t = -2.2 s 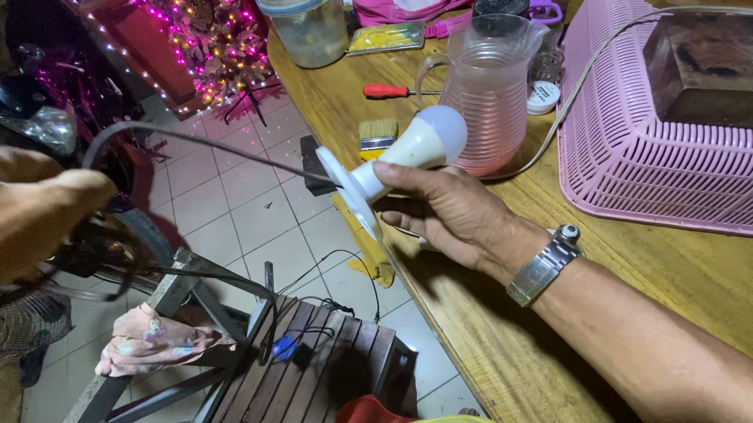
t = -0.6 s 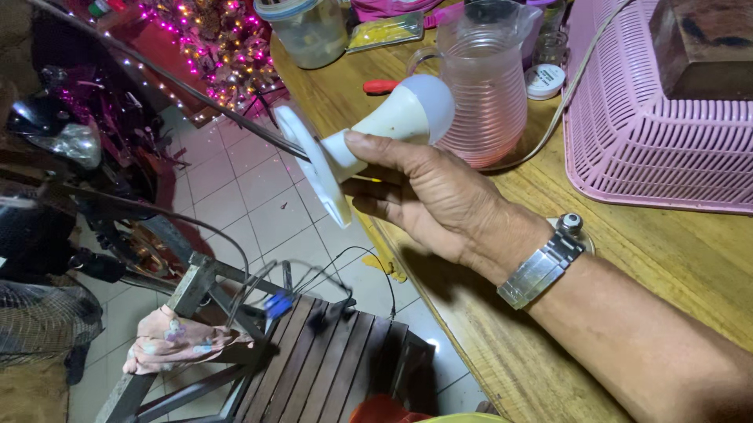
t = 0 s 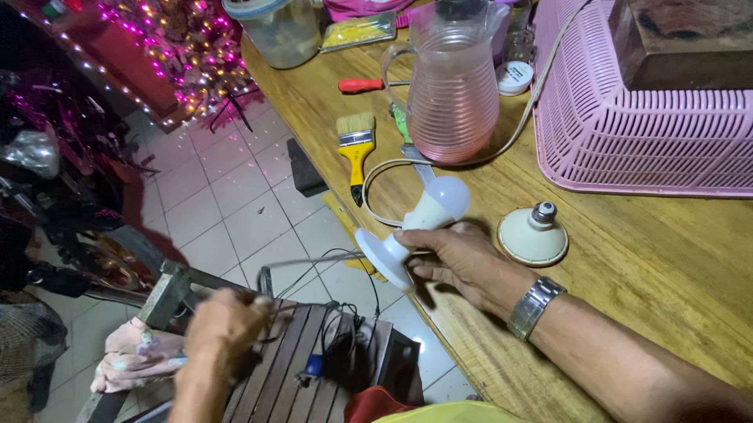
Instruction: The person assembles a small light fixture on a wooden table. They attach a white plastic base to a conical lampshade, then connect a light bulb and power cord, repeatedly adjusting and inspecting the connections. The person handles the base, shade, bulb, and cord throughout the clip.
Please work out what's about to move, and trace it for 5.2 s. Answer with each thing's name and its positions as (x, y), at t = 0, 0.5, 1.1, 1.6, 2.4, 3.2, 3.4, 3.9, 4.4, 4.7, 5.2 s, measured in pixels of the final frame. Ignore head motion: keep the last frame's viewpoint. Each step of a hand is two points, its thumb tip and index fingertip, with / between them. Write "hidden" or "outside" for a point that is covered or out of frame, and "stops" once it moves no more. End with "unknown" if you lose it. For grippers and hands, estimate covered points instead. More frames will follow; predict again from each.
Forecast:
white LED light bulb: (438, 206) (441, 224) (450, 202) (417, 167) (465, 174) (486, 174) (483, 172) (488, 176) (490, 169) (490, 162) (483, 159)
white round lamp socket base: (386, 257) (398, 275) (399, 254) (363, 227) (405, 217) (421, 200) (418, 198) (411, 191) (411, 183) (416, 175) (419, 170)
black power cord: (324, 323) (340, 327) (379, 307) (382, 308) stops
left hand: (264, 301)/(251, 317) (308, 345)/(302, 343) (328, 302)/(335, 294) (370, 354)/(353, 295) (322, 222)/(327, 229) (450, 246)/(395, 151) (447, 234)/(395, 151) (434, 238)/(396, 142) (429, 208)/(396, 142) (420, 180)/(409, 147) (415, 146)/(430, 164)
right hand: (403, 237)/(409, 239) (408, 253)/(414, 254) (416, 229)/(414, 234) (385, 197)/(382, 205) (429, 192)/(429, 198) (450, 185)/(450, 191) (451, 176)/(444, 187) (506, 123)/(497, 167) (501, 133)/(494, 159) (502, 137)/(493, 153) (495, 131)/(485, 135)

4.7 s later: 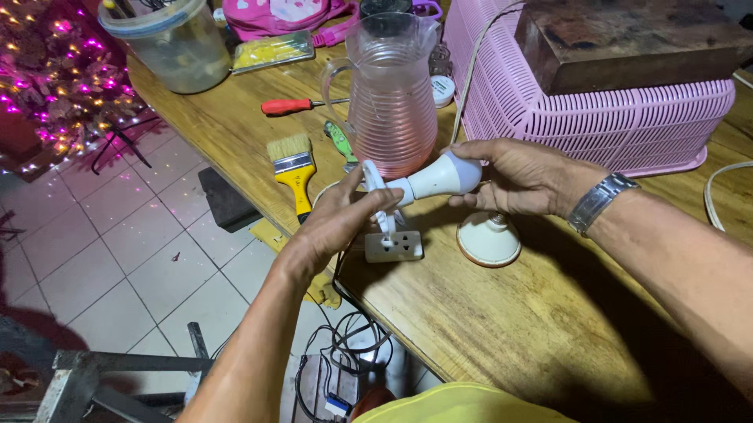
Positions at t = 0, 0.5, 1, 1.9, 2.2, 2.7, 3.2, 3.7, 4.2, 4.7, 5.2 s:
white LED light bulb: (447, 175) (438, 175) (434, 178) (434, 187) (443, 190) (443, 189) (447, 188) (446, 179) (439, 185) (445, 181) (446, 191)
left hand: (394, 199)/(367, 169) (378, 167)/(388, 184) (367, 156)/(388, 192) (364, 156)/(388, 182) (366, 161)/(390, 193) (366, 164)/(380, 175) (364, 162)/(379, 179) (357, 157)/(384, 196) (358, 159)/(382, 194) (358, 159)/(386, 201) (362, 165)/(380, 187)
right hand: (456, 151)/(447, 167) (449, 146)/(436, 151) (437, 152)/(441, 164) (441, 160)/(437, 171) (446, 156)/(439, 164) (446, 160)/(443, 177) (445, 158)/(435, 168) (445, 142)/(431, 154) (438, 155)/(433, 172) (445, 182)/(430, 154) (441, 150)/(435, 187)

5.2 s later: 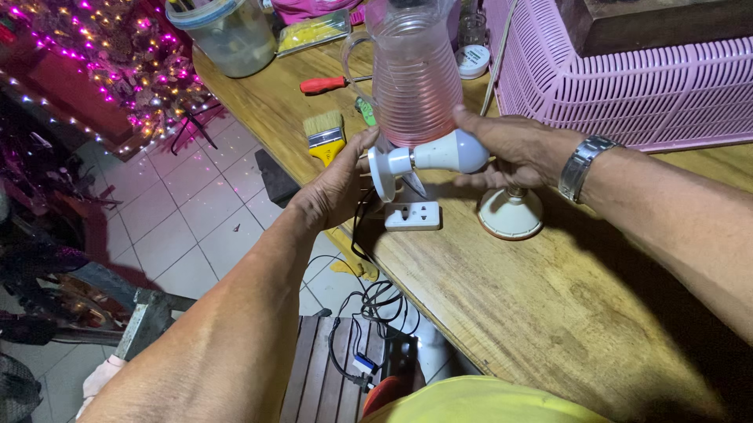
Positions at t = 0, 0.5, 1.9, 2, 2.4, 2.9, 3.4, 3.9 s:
white LED light bulb: (452, 153) (452, 149) (498, 162) (498, 161) (499, 159) (500, 159) (493, 161) (493, 161)
left hand: (367, 128)/(393, 153) (369, 126)/(399, 164) (372, 126)/(398, 156) (372, 126)/(399, 158) (370, 129)/(397, 159) (373, 131)/(403, 167) (373, 136)/(400, 165) (374, 135)/(400, 158)
right hand: (452, 112)/(451, 154) (457, 144)/(445, 126) (508, 167)/(518, 150) (507, 167)/(520, 145) (510, 161)/(529, 133) (514, 163)/(540, 133) (484, 185)/(496, 159) (510, 238)/(512, 195)

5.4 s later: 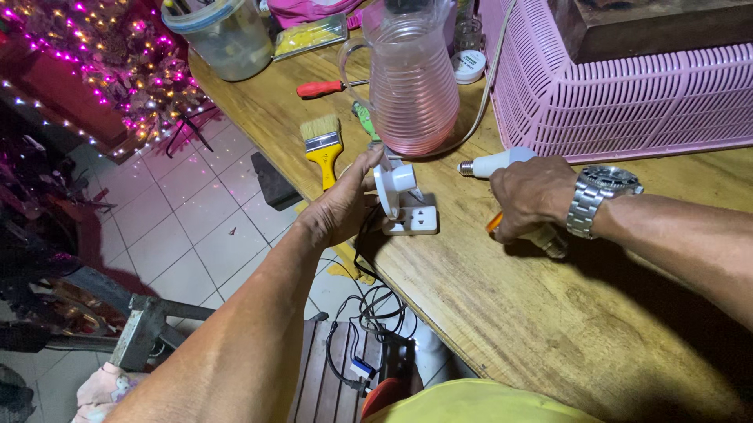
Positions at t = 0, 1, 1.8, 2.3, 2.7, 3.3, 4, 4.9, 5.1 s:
conical cream lamp with orange rim: (532, 233) (488, 174) (474, 166) (469, 165) (462, 162) (451, 162) (450, 158) stops
left hand: (377, 143)/(401, 166) (374, 138)/(399, 162) (376, 136)/(401, 162) (378, 136)/(397, 153) (380, 138)/(400, 154) (381, 140)/(404, 156) (371, 133)/(410, 175) (368, 126)/(407, 169) (367, 128)/(404, 159)
right hand: (508, 242)/(521, 212) (489, 120)/(482, 184) (490, 140)/(476, 149) (483, 151)/(482, 132) (475, 159)/(477, 124) (463, 196)/(458, 120) (465, 198)/(456, 120) (459, 192)/(457, 114) (457, 192)/(455, 112)

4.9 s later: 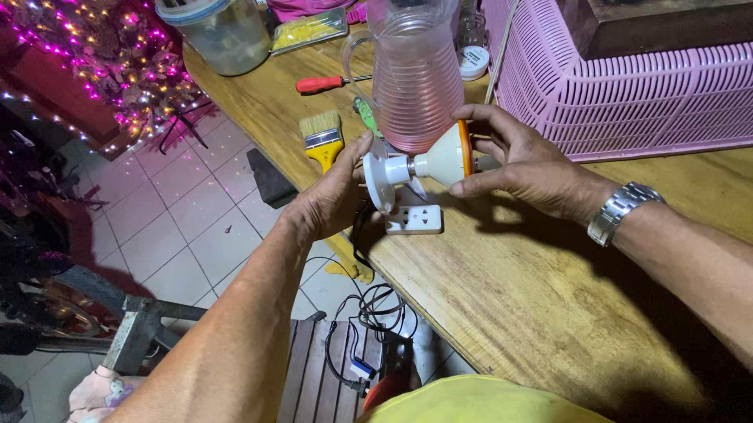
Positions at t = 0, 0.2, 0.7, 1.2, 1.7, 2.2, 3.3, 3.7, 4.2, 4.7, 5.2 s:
conical cream lamp with orange rim: (445, 157) (446, 157) (450, 167) (456, 170) (464, 181) (454, 171) (449, 172) (455, 161) (458, 162) (465, 155) (459, 158)
left hand: (364, 127)/(404, 172) (364, 129)/(401, 161) (370, 136)/(385, 144) (376, 145)/(394, 153) (391, 155)/(404, 173) (375, 149)/(397, 159) (370, 146)/(395, 158) (369, 141)/(401, 163) (363, 137)/(396, 155) (364, 129)/(413, 183) (372, 127)/(417, 171)
right hand: (458, 196)/(456, 115) (456, 197)/(454, 114) (474, 136)/(464, 132) (473, 120)/(459, 137) (485, 126)/(464, 164) (480, 178)/(459, 145) (464, 139)/(442, 147) (460, 203)/(463, 123) (465, 211)/(456, 122) (484, 195)/(455, 126) (475, 202)/(445, 128)

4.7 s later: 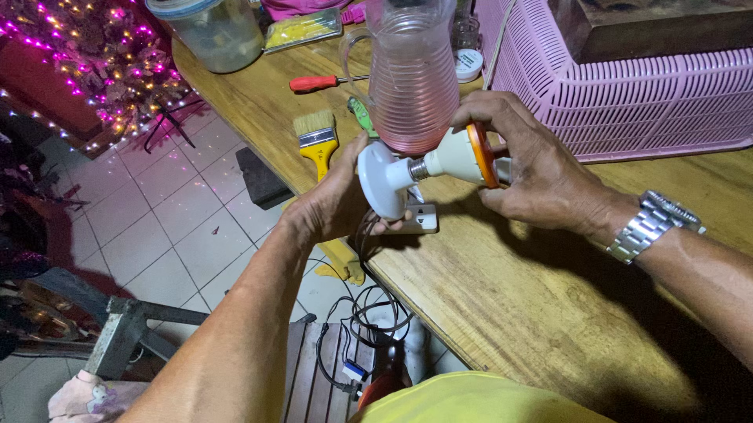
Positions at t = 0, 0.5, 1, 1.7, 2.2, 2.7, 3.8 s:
conical cream lamp with orange rim: (462, 156) (457, 159) (455, 166) (463, 189) (449, 171) stops
left hand: (361, 129)/(409, 183) (370, 126)/(413, 172) (373, 154)/(397, 160) (386, 180)/(395, 165) (366, 161)/(390, 164) stops
right hand: (481, 196)/(453, 126) (473, 203)/(444, 129) (459, 185)/(458, 123) (473, 128)/(450, 183) (460, 176)/(448, 136) (475, 147)/(451, 186) (470, 171)/(458, 149)

